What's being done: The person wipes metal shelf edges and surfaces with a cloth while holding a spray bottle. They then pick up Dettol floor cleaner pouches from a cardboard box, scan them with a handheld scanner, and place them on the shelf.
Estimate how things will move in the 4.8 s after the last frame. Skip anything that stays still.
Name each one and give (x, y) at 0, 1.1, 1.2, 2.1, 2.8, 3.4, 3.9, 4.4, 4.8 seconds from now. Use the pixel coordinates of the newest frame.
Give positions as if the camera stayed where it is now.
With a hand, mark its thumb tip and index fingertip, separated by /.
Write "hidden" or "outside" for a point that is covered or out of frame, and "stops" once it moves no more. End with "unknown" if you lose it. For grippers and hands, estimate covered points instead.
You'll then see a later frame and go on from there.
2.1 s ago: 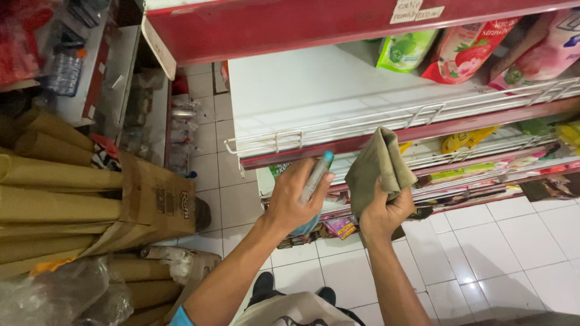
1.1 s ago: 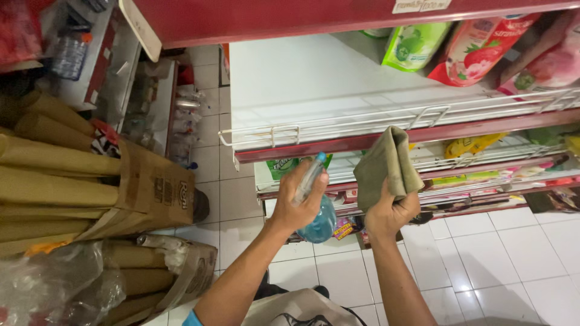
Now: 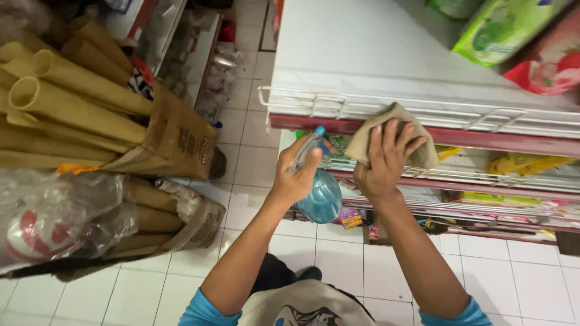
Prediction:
blue spray bottle: (319, 192) (220, 193) (218, 198) (302, 207) (375, 204) (394, 202) (438, 195) (460, 191) (515, 183)
folded khaki cloth: (391, 138) (329, 139) (365, 143) (406, 142) (460, 147) (393, 127) outside (559, 143) (558, 140)
left hand: (320, 149)/(327, 151) (212, 164)/(232, 151) (213, 167)/(237, 157) (299, 177)/(295, 159) (372, 188)/(363, 165) (373, 187)/(367, 161) (451, 183)/(440, 161) (481, 188)/(468, 165) (541, 185)/(530, 160)
right hand: (371, 149)/(375, 126) (317, 146)/(299, 135) (346, 146)/(346, 134) (371, 156)/(392, 134) (440, 162)/(416, 147) (393, 153)/(363, 139) (539, 151)/(564, 121) (535, 143)/(546, 127) (522, 147)/(554, 126)

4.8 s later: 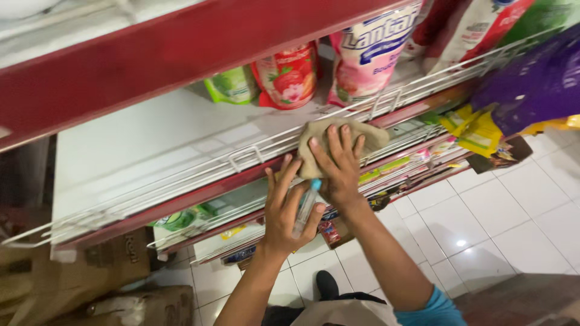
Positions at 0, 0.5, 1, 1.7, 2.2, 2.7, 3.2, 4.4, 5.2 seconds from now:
blue spray bottle: (306, 208) (358, 180) (415, 145) (442, 174) (328, 228) (214, 281) (181, 288) (219, 300) (215, 306)
folded khaki cloth: (340, 143) (416, 97) (460, 76) (431, 98) (314, 149) (165, 224) (118, 224) (232, 230) (206, 239)
left hand: (324, 202)/(312, 181) (374, 177)/(364, 159) (430, 135)/(411, 121) (428, 145)/(411, 125) (294, 204)/(283, 185) (161, 272)/(150, 255) (133, 291)/(127, 277) (197, 264)/(203, 270) (187, 279)/(188, 268)
right hand: (323, 158)/(327, 136) (413, 118)/(430, 86) (440, 94)/(451, 63) (422, 125)/(401, 117) (326, 176)/(287, 172) (183, 250)/(137, 252) (145, 264)/(103, 269) (244, 238)/(220, 245) (214, 248)/(196, 250)

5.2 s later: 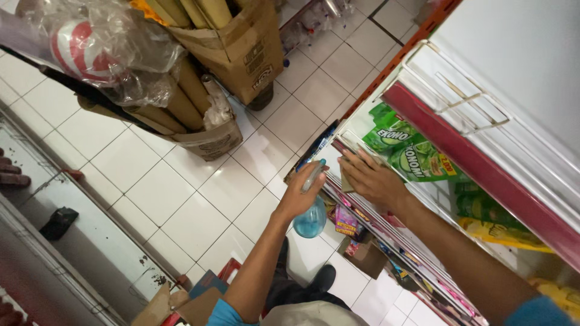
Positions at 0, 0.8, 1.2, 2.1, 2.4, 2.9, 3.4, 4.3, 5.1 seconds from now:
blue spray bottle: (310, 215) (339, 220) (348, 231) (418, 296) (417, 297) outside outside outside outside
folded khaki cloth: (361, 168) (370, 160) (373, 167) (437, 225) (428, 225) (489, 269) outside outside outside
left hand: (325, 175)/(326, 166) (343, 183)/(338, 161) (352, 189)/(346, 166) (420, 252)/(402, 223) (416, 256)/(400, 227) (468, 296)/(450, 262) outside/(515, 313) outside outside
right hand: (354, 180)/(343, 163) (355, 181)/(345, 160) (356, 190)/(351, 163) (422, 250)/(417, 222) (418, 255)/(414, 228) (471, 297)/(472, 268) outside outside outside

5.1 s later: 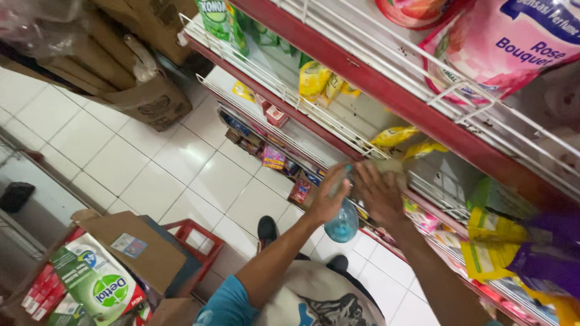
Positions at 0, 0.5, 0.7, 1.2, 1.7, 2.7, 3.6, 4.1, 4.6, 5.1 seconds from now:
blue spray bottle: (341, 219) (327, 195) (315, 189) (266, 162) (234, 150) (449, 137) outside outside outside (559, 99)
folded khaki cloth: (382, 174) (345, 151) (340, 153) (286, 127) (245, 104) outside outside outside outside outside
left hand: (348, 182)/(350, 165) (306, 164)/(314, 157) (305, 155)/(309, 147) (251, 132)/(254, 125) (211, 122)/(218, 116) outside/(551, 23) outside outside outside outside/(572, 21)
right hand: (368, 197)/(356, 173) (336, 177)/(323, 157) (327, 171)/(314, 149) (274, 142)/(260, 123) (247, 117)/(224, 97) outside (566, 91)/outside outside outside outside

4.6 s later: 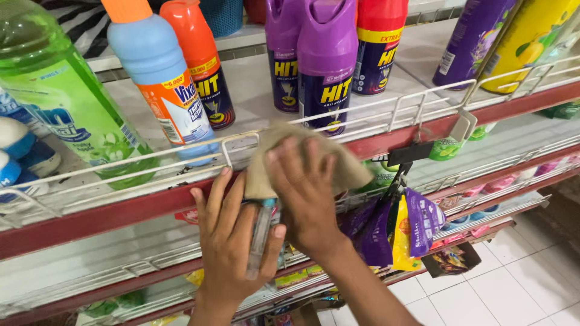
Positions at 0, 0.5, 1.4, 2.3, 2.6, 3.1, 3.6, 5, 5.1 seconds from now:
blue spray bottle: (261, 237) (219, 261) (191, 293) outside outside outside outside outside outside
folded khaki cloth: (304, 161) (244, 172) (149, 192) outside outside outside outside outside outside
left hand: (282, 223)/(265, 203) (202, 256)/(206, 219) outside/(106, 269) outside outside outside outside outside outside
right hand: (296, 182)/(293, 143) (245, 202)/(213, 173) (171, 239)/(89, 240) outside outside outside outside outside outside

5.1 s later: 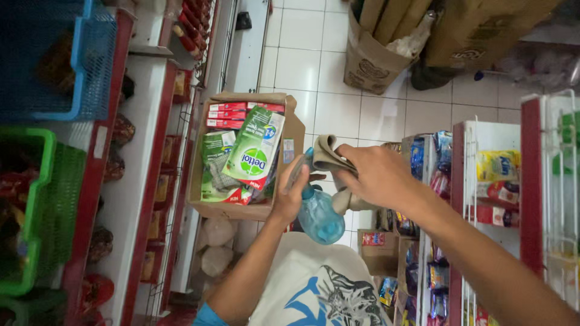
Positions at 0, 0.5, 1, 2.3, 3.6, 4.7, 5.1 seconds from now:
blue spray bottle: (319, 213) (316, 147) (373, 85) outside outside outside outside
folded khaki cloth: (337, 168) (377, 100) (425, 77) outside outside outside outside
left hand: (307, 166)/(315, 156) (342, 115)/(344, 118) (400, 64)/(402, 63) outside outside outside outside
right hand: (340, 174)/(345, 162) (388, 100)/(386, 102) (436, 74)/(432, 71) outside outside outside outside

